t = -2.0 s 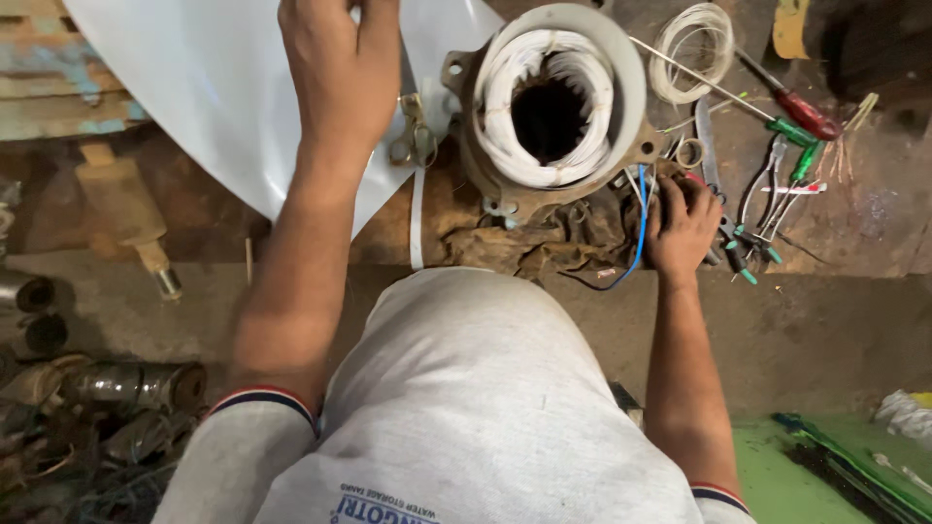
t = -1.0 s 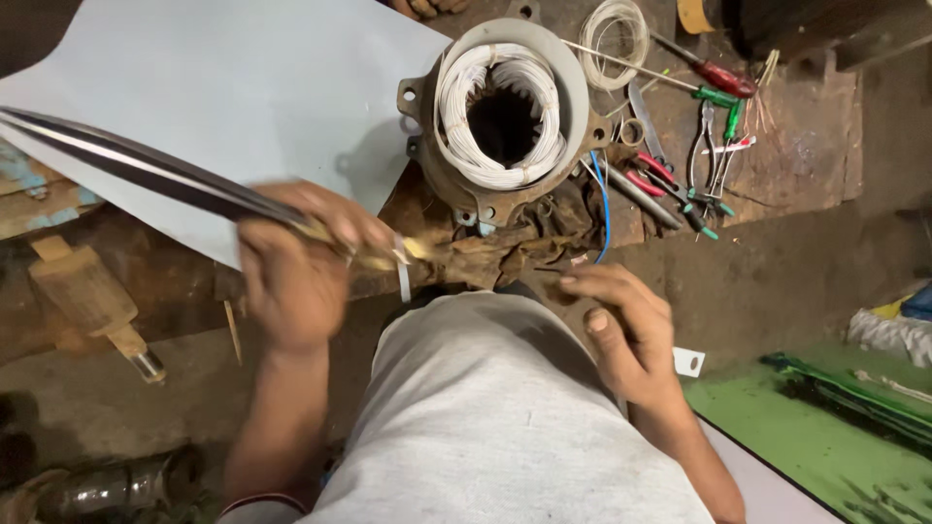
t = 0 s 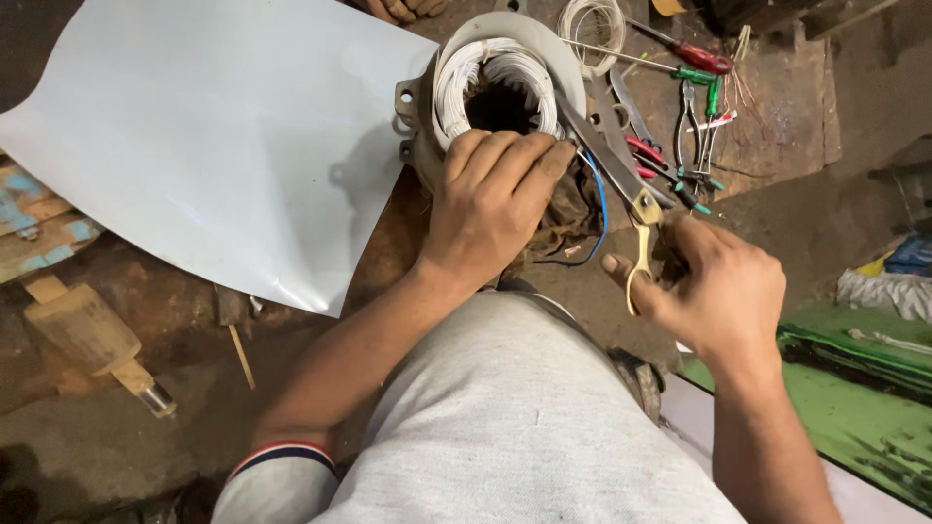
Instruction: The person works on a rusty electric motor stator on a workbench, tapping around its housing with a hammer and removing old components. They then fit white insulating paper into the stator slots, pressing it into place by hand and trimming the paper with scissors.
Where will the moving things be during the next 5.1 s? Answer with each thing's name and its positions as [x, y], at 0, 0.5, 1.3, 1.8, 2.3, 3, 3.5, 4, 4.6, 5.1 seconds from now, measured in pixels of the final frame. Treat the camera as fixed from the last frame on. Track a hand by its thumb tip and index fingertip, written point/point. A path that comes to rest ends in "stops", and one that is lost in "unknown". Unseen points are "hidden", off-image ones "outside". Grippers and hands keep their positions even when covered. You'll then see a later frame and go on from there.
large brass-handled scissors: [635, 195] [630, 180] [626, 128] [617, 73] [589, 15] outside outside outside outside outside
left hand: [549, 172]/[564, 142] [547, 166]/[570, 143] [541, 170]/[569, 142] [541, 160]/[567, 141] [528, 157]/[557, 142] [419, 58]/[410, 44] [416, 65]/[410, 45] [416, 67]/[413, 48] [418, 68]/[414, 52] [429, 58]/[410, 43]
right hand: [609, 265]/[672, 265] [623, 263]/[678, 248] [639, 196]/[661, 177] [651, 125]/[666, 96] [641, 49]/[648, 16] outside outside outside outside outside

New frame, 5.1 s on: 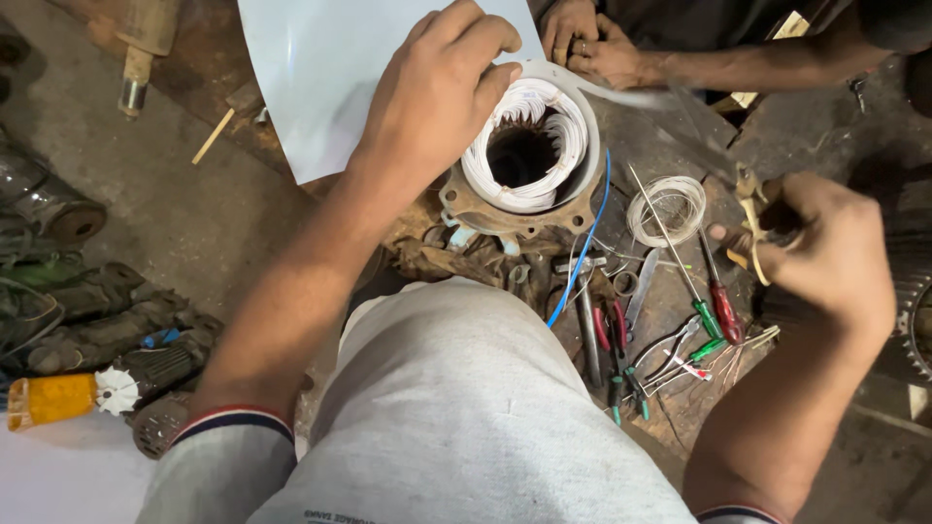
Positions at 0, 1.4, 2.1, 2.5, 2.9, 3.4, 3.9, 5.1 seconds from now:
large brass-handled scissors: [740, 178] [650, 157] [643, 184] [641, 193] [620, 211] [610, 230] [591, 238] [516, 283]
left hand: [514, 70]/[509, 44] [494, 211]/[516, 201] [493, 209]/[509, 195] [496, 211]/[516, 192] [487, 210]/[509, 188] [496, 212]/[510, 192] [496, 180]/[515, 171] [455, 175]/[476, 175]
right hand: [738, 237]/[780, 219] [737, 165]/[714, 115] [716, 198]/[707, 147] [710, 214]/[708, 176] [679, 237]/[686, 210] [662, 254]/[664, 235] [625, 275]/[641, 272] [510, 349]/[528, 340]

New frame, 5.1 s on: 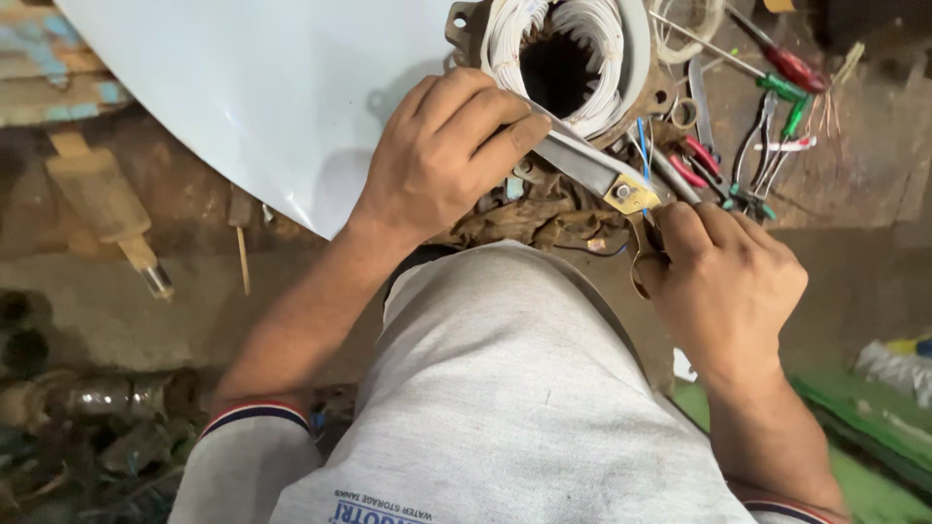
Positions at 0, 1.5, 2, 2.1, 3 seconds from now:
large brass-handled scissors: [617, 186] [548, 307] [481, 197] [472, 185] [453, 154]
white insulating paper trimming strip: hidden [476, 138] [465, 107] [458, 105] [457, 105]
left hand: [514, 132]/[537, 117] [503, 148]/[483, 111] [467, 130]/[446, 137] [449, 129]/[430, 137] [449, 124]/[429, 138]
right hand: [654, 248]/[670, 229] [587, 393]/[559, 372] [546, 266]/[464, 293] [534, 254]/[445, 284] [484, 222]/[416, 256]

